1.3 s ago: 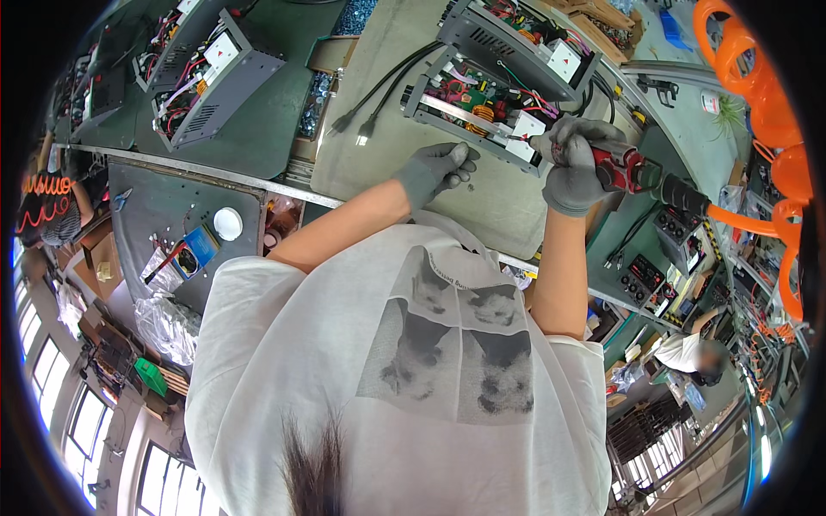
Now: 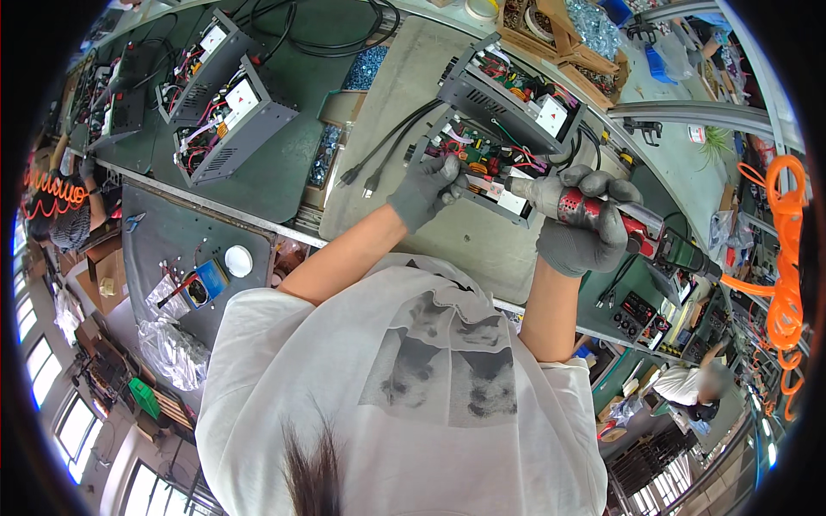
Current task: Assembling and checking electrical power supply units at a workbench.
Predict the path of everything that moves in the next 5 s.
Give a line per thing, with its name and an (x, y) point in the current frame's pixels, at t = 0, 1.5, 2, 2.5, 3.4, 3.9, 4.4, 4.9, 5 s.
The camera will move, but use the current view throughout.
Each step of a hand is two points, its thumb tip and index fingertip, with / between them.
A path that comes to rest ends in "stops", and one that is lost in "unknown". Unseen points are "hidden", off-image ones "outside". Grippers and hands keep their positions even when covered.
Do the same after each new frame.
red pneumatic screwdriver: (589, 212) (626, 122) (627, 112) (617, 100) (617, 95) (622, 91) (638, 162) (642, 193) (641, 197)
left hand: (451, 158)/(462, 171) (512, 103)/(497, 94) (518, 104)/(500, 95) (524, 103)/(503, 85) (364, 71)/(363, 71) (365, 78)/(363, 78) (438, 82)/(446, 82) (489, 125)/(503, 137) (492, 126)/(504, 138)
right hand: (609, 220)/(618, 184) (639, 124)/(644, 101) (607, 97)/(616, 83) (593, 90)/(604, 76) (589, 82)/(604, 62) (628, 88)/(641, 62) (659, 172)/(671, 137) (672, 215)/(685, 180) (668, 222)/(691, 184)

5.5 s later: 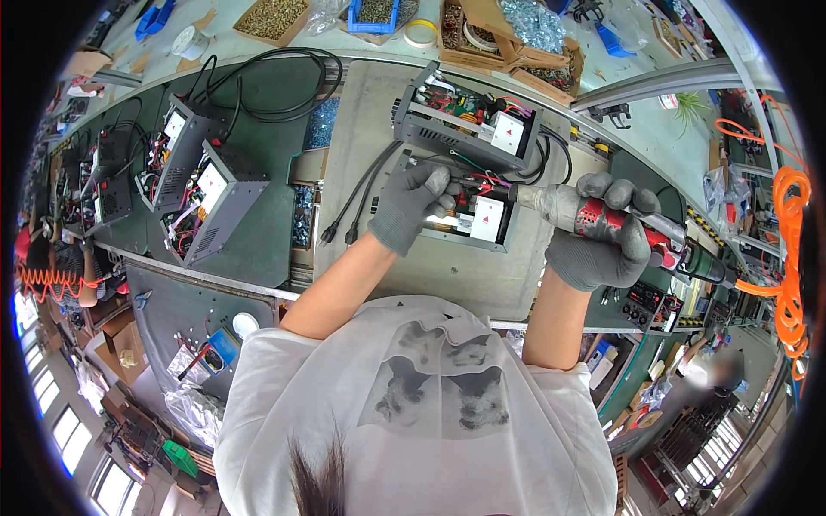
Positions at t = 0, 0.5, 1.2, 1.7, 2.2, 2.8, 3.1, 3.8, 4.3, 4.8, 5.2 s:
red pneumatic screwdriver: (600, 221) (604, 196) (584, 136) (570, 111) (563, 96) (556, 98) (606, 110) (497, 282) (522, 230) (500, 229) (501, 229)
left hand: (445, 172)/(455, 180) (443, 146)/(463, 149) (438, 166)/(429, 129) (440, 166)/(430, 128) (431, 125)/(400, 97) (443, 76)/(427, 64) (464, 80)/(444, 46) (452, 289)/(465, 264) (420, 248)/(363, 188) (414, 243)/(380, 189) (417, 234)/(382, 186)
right hand: (633, 234)/(645, 196) (633, 201)/(639, 170) (567, 118)/(579, 104) (536, 100)/(553, 82) (529, 88)/(542, 72) (518, 86)/(533, 73) (574, 96)/(583, 69) (493, 283)/(499, 258) (517, 250)/(519, 225) (503, 247)/(502, 219) (501, 249)/(496, 214)

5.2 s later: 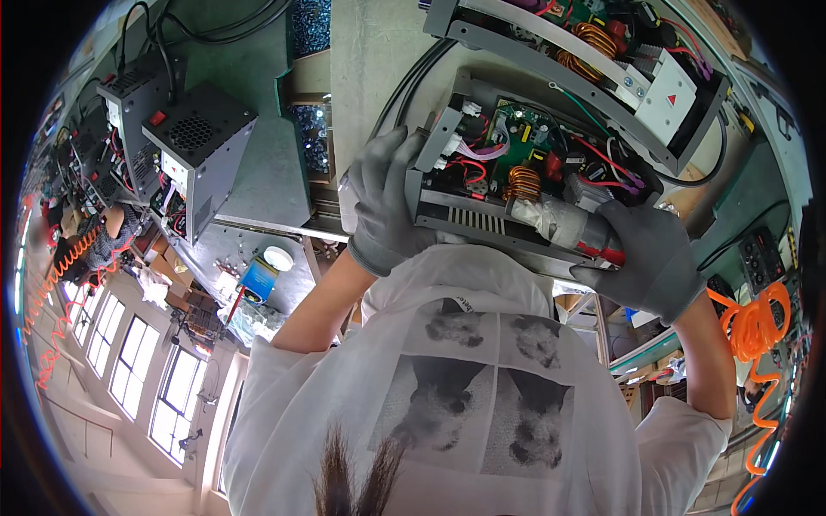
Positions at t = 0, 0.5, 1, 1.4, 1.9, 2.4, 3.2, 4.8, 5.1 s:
red pneumatic screwdriver: (599, 240) (595, 243) (590, 237) (586, 235) (722, 160) (690, 118) (604, 47) (663, 76) (682, 77)
open gray power supply unit: (527, 172) (526, 174) (526, 173) (533, 172) (536, 180) (538, 187) stops
left hand: (470, 220)/(413, 134) (471, 219)/(414, 137) (471, 214)/(418, 136) (473, 217)/(420, 135) (458, 222)/(430, 186) (463, 66)/outside (472, 60)/outside (471, 50)/outside (469, 47)/outside
right hand: (589, 270)/(600, 213) (581, 281)/(600, 243) (580, 265)/(594, 229) (578, 262)/(592, 221) (707, 191)/(715, 145) (690, 119)/(678, 63) (680, 127)/(677, 74) (666, 114)/(662, 70) (687, 134)/(685, 84)

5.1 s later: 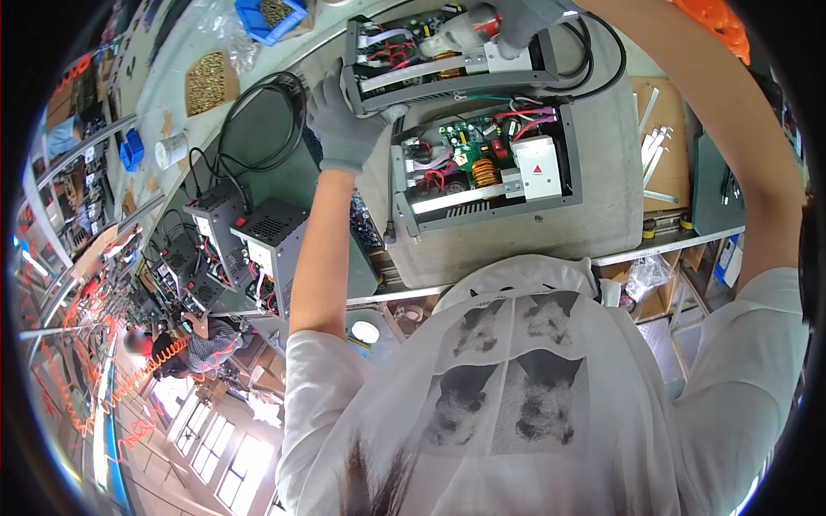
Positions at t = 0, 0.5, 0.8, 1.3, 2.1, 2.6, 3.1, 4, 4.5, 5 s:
red pneumatic screwdriver: (485, 23) (648, 123) (643, 200) (639, 206) (617, 309) (619, 308) (622, 346) (636, 265) hidden hidden
open gray power supply unit: (485, 168) (485, 168) (485, 168) (485, 168) (485, 168) (588, 145) (698, 141) (765, 154) stops
open gray power supply unit: (449, 62) (449, 51) (443, 49) (448, 50) (448, 50) (558, 24) (679, 41) (755, 75) stops
beige work pallet: (493, 144) (493, 144) (493, 144) (493, 144) (491, 124) (561, 121) (653, 132) (740, 165) stops
dark green work pallet: (277, 191) (277, 191) (277, 191) (277, 191) (277, 191) (277, 191) (277, 191) (277, 191) (274, 216) (286, 214)
left hand: (402, 110)/(338, 70) (373, 106)/(366, 76) (377, 108)/(358, 75) (383, 114)/(364, 83) (404, 231)/(376, 226) (454, 219)/(439, 206) (559, 212)/(557, 190) (436, 226)/(431, 214) (373, 271)/(358, 269) (364, 266)/(340, 267)
right hand: (515, 49)/(503, 22) (637, 157)/(630, 114) (632, 215)/(630, 188) (635, 217)/(621, 194) (623, 294)/(613, 288) (625, 296)/(618, 293) (630, 329)/(622, 327) (629, 266)/(634, 261) (625, 267)/(633, 254) (614, 242)/(627, 232)

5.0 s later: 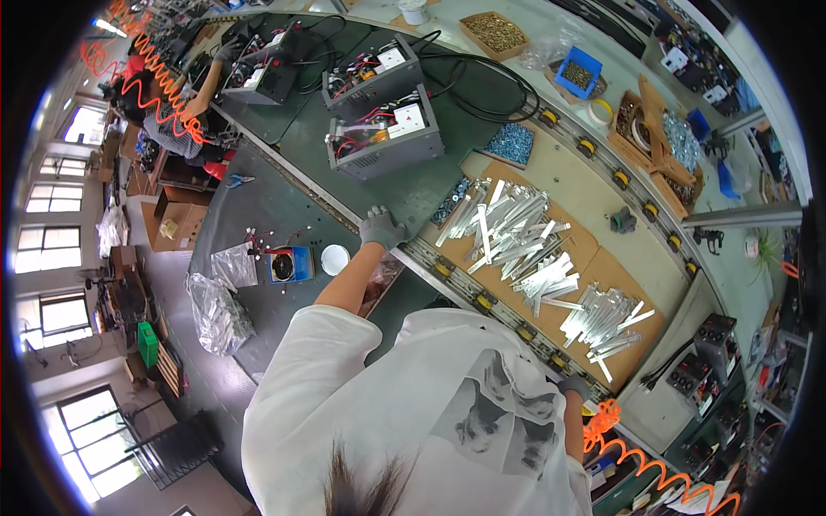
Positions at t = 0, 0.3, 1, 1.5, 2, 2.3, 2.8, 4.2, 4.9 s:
open gray power supply unit: (385, 135) (407, 150) (551, 252) (588, 287) (568, 301) (554, 311) (540, 309) (549, 314) (547, 316)
open gray power supply unit: (372, 77) (389, 90) (529, 164) (575, 198) (565, 179) (564, 199) stops
dark green work pallet: (400, 135) (415, 157) (499, 214) (543, 248) stops
left hand: (401, 225)/(380, 205) (434, 245)/(409, 233) (494, 312)/(496, 304) (541, 236)/(516, 200) (520, 173)/(507, 144) (529, 226)/(528, 196) (525, 237)/(516, 254) (566, 317)/(576, 312) (579, 305)/(582, 298)
right hand: (559, 380)/(569, 383) (539, 329)/(546, 329) (529, 334)/(546, 309) (634, 306)/(639, 301) (604, 318)/(608, 327) (590, 326)/(600, 325) (568, 273)/(567, 272) (581, 308)/(586, 300) (579, 309)/(586, 299)

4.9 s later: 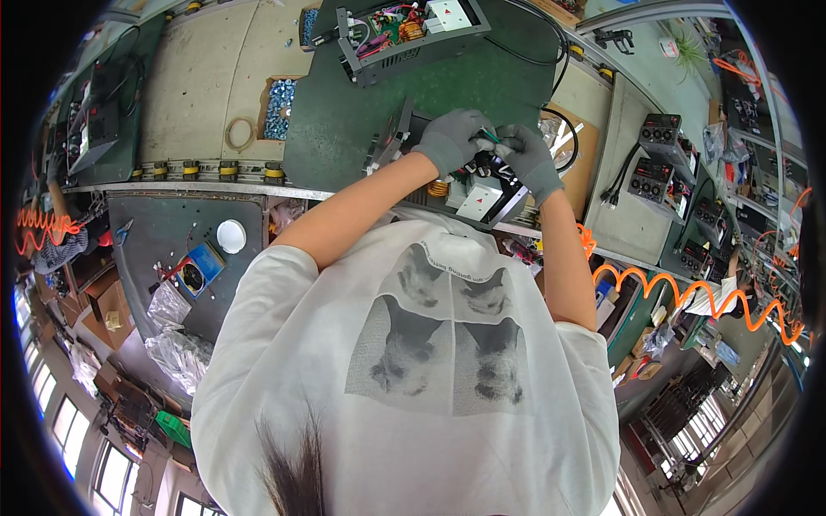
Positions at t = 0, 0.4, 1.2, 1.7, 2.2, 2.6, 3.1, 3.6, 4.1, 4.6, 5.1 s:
open gray power supply unit: (452, 170) (452, 168) (447, 169) (449, 172) (444, 174) (445, 175) (454, 180) (470, 183) (469, 182) (471, 178) (479, 170)
left hand: (489, 144)/(488, 135) (480, 142)/(483, 129) (459, 147)/(468, 131) (474, 150)/(483, 146) (467, 151)/(476, 140) (466, 153)/(473, 142) (478, 161)/(485, 150) (493, 168)/(497, 159) (492, 169)/(496, 159) (488, 161)/(496, 152) (496, 141)/(496, 132)
right hand: (492, 148)/(495, 135) (492, 152)/(501, 145) (498, 155)/(505, 150) (493, 162)/(498, 156) (498, 174)/(500, 169) (499, 173)/(503, 168) (509, 176)/(512, 175) (522, 188)/(526, 187) (522, 188)/(526, 186) (525, 173)/(527, 163) (520, 153)/(529, 140)

